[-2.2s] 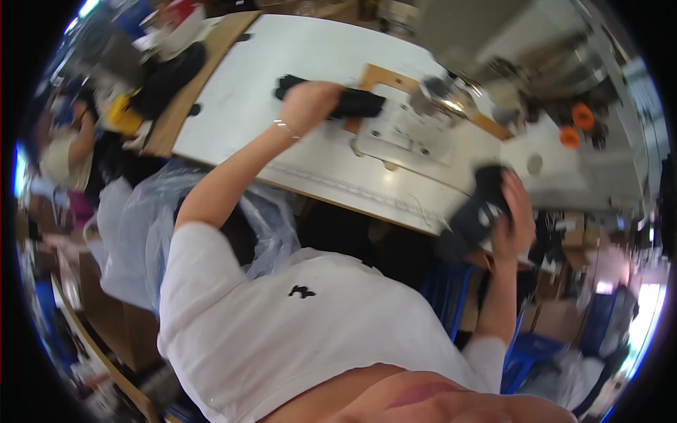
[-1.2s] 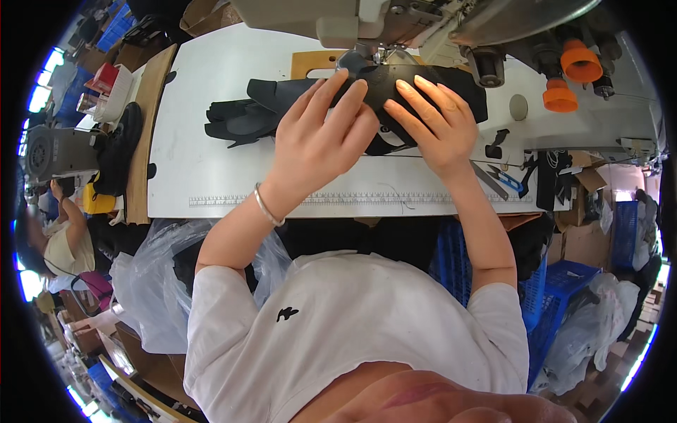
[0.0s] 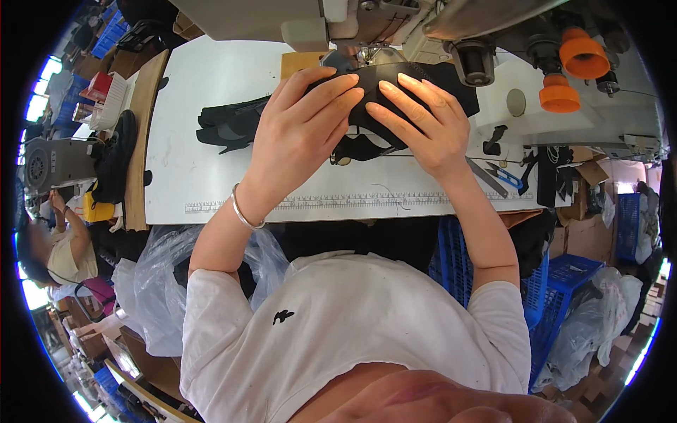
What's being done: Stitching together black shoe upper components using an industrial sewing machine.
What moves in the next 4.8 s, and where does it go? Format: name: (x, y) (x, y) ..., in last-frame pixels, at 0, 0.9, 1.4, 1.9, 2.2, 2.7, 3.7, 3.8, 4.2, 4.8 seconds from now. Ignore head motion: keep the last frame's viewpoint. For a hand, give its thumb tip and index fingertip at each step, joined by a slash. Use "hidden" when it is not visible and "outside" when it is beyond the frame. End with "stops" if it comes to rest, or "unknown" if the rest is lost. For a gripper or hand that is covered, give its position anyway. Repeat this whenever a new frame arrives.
black shoe upper: (379, 132) (374, 129) (374, 129) (376, 128) (367, 118) (369, 123) (364, 117) (364, 118) (372, 120) (394, 117)
black winged lining piece: (372, 85) (365, 82) (366, 82) (370, 80) (372, 76) (374, 78) (372, 73) stops
left hand: (339, 115)/(354, 94) (338, 97)/(346, 81) (337, 98)/(350, 82) (346, 94)/(351, 83) (346, 90)/(351, 79) (345, 93)/(348, 82) (347, 86)/(348, 74) (351, 84)/(346, 77) (352, 81)/(350, 77) (370, 87)/(360, 82)
right hand: (391, 118)/(370, 104) (387, 108)/(368, 94) (386, 108)/(367, 94) (389, 106)/(370, 92) (385, 116)/(369, 101) (381, 117)/(369, 102) (379, 113)/(369, 96) (380, 112)/(370, 95) (391, 107)/(376, 89) (412, 83)/(390, 74)

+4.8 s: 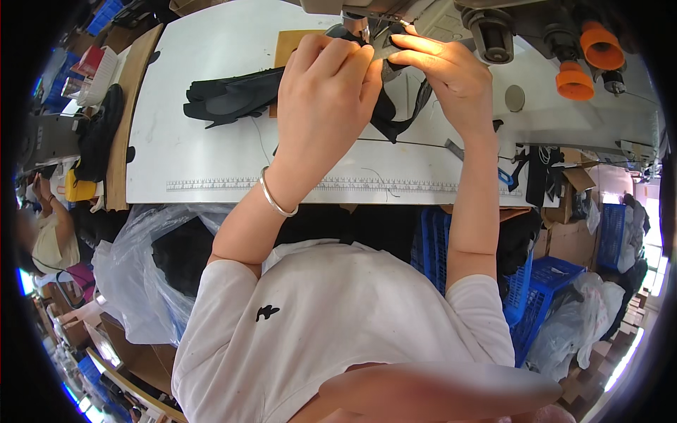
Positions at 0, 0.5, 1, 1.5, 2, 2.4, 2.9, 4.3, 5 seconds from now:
black shoe upper: (394, 99) (389, 97) (390, 110) (391, 109) (397, 109) (391, 104) (392, 96) (391, 72) (393, 68)
black winged lining piece: (376, 53) (357, 89) (359, 99) (360, 102) (368, 106) (364, 104) (365, 94) (356, 58) (352, 55)
left hand: (371, 67)/(362, 61) (322, 99)/(359, 65) (337, 97)/(358, 84) (341, 102)/(360, 88) (350, 104)/(363, 91) (347, 98)/(359, 83) (349, 86)/(363, 72) (361, 88)/(375, 70) (365, 91)/(378, 66)
right hand: (414, 68)/(392, 57) (387, 119)/(395, 71) (384, 122)/(391, 72) (385, 122)/(393, 71) (391, 120)/(396, 74) (386, 113)/(397, 70) (390, 101)/(399, 60) (382, 90)/(403, 52) (385, 90)/(394, 65)

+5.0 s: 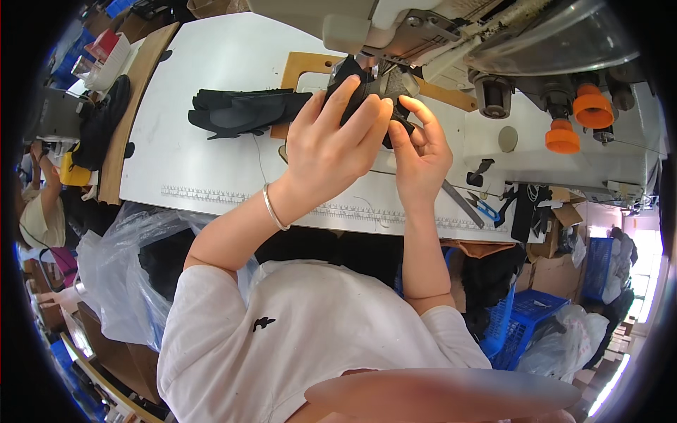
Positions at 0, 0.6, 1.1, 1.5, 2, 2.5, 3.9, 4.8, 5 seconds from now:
black shoe upper: (395, 104) (396, 98) (395, 99) (396, 98) (398, 88) (403, 95) (391, 122) (392, 135) (388, 139)
black winged lining piece: (358, 87) (359, 82) (354, 81) (350, 79) (346, 80) (342, 78) (363, 80) (358, 73) (354, 73)
left hand: (366, 124)/(381, 102) (371, 110)/(378, 99) (368, 114)/(375, 100) (365, 108)/(377, 96) (376, 110)/(376, 96) (373, 115)/(372, 100) (341, 105)/(374, 91) (354, 110)/(362, 98) (351, 111)/(359, 97)
right hand: (384, 124)/(396, 100) (393, 113)/(401, 88) (392, 112)/(402, 87) (383, 112)/(404, 102) (433, 100)/(450, 79) (413, 91)/(422, 70) (429, 119)/(406, 86) (413, 135)/(401, 92) (414, 140)/(401, 97)

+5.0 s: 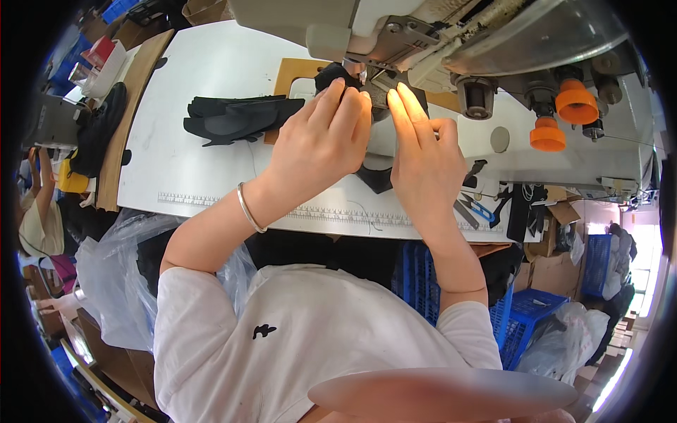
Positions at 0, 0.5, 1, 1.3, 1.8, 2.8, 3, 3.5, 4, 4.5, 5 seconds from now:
black shoe upper: (380, 143) (362, 150) (348, 155) (350, 157) (349, 157) (353, 153) (353, 152) (352, 153) (379, 126) stops
black winged lining piece: (345, 78) (348, 77) (350, 78) (355, 80) (352, 78) (349, 76) (351, 77) (344, 73) (333, 69) (335, 77) (337, 76)
left hand: (342, 116)/(349, 101) (333, 107)/(355, 89) (332, 99)/(353, 85) (336, 97)/(350, 86) (338, 96)/(348, 88) (333, 94)/(342, 81) (334, 94)/(347, 80) (333, 95)/(343, 79) (339, 112)/(352, 98) (342, 115)/(354, 100) (342, 113)/(351, 103)
right hand: (405, 143)/(392, 101) (397, 149)/(391, 107) (392, 143)/(388, 102) (397, 134)/(391, 95) (397, 136)/(387, 93) (403, 132)/(383, 92) (398, 132)/(386, 95) (396, 128)/(387, 93) (404, 94)/(407, 83) (398, 90)/(405, 79) (397, 92)/(410, 74)

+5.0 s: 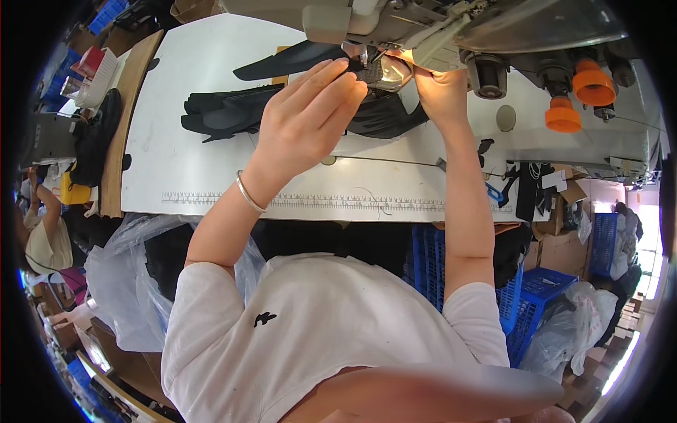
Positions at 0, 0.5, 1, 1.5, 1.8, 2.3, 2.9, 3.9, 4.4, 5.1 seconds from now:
black shoe upper: (386, 108) (388, 106) (375, 115) (379, 100) (386, 105) (386, 106) (386, 105) (387, 104) (386, 103) (401, 125)
black winged lining piece: (336, 60) (330, 64) (346, 63) (342, 105) (352, 106) (355, 108) (355, 108) (353, 102) (353, 100) (359, 102)
left hand: (345, 98)/(353, 87) (356, 97)/(358, 91) (298, 79)/(310, 63) (330, 105)/(358, 83) (344, 105)/(361, 86) (346, 107)/(363, 86) (343, 110)/(362, 86) (353, 105)/(370, 88) (355, 110)/(366, 97) (360, 107)/(375, 91)
right hand: (398, 74)/(411, 55) (404, 59)/(411, 48) (408, 85)/(407, 72) (378, 102)/(381, 78) (387, 101)/(385, 72) (390, 99)/(387, 71) (391, 101)/(388, 72) (386, 107)/(384, 73) (389, 105)/(387, 69) (398, 118)/(389, 76)

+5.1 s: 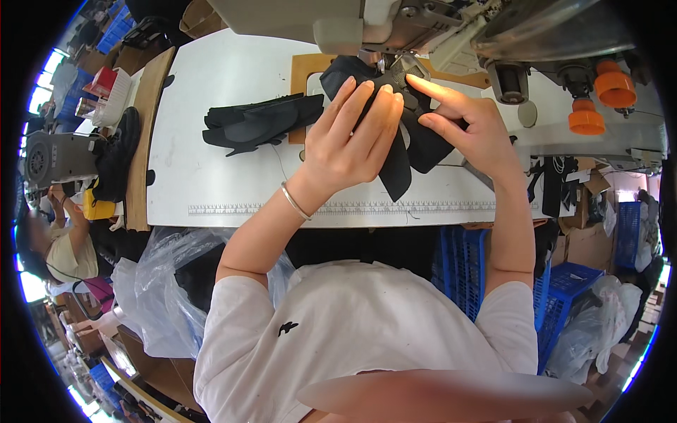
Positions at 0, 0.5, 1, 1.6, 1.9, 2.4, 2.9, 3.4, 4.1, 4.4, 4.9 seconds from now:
black shoe upper: (423, 129) (416, 130) (395, 132) (391, 129) (391, 130) (396, 116) (401, 104) (398, 100) (404, 102) stops
black winged lining piece: (379, 108) (375, 105) (364, 102) (360, 99) (359, 98) (362, 84) (361, 79) stops
left hand: (380, 113)/(393, 97) (372, 112)/(384, 95) (364, 113)/(383, 95) (361, 112)/(382, 91) (359, 113)/(379, 90) (367, 132)/(380, 94) (374, 111)/(383, 85) (370, 105)/(378, 86) (370, 114)/(381, 95) (381, 117)/(382, 96) (381, 116)/(380, 97)
right hand: (419, 122)/(407, 79) (409, 123)/(404, 76) (395, 119)/(406, 77) (394, 116)/(407, 75) (393, 115)/(406, 74) (390, 119)/(405, 75) (388, 118)/(406, 73) (378, 122)/(406, 73) (380, 129)/(402, 74) (391, 131)/(403, 69) (395, 136)/(403, 73)

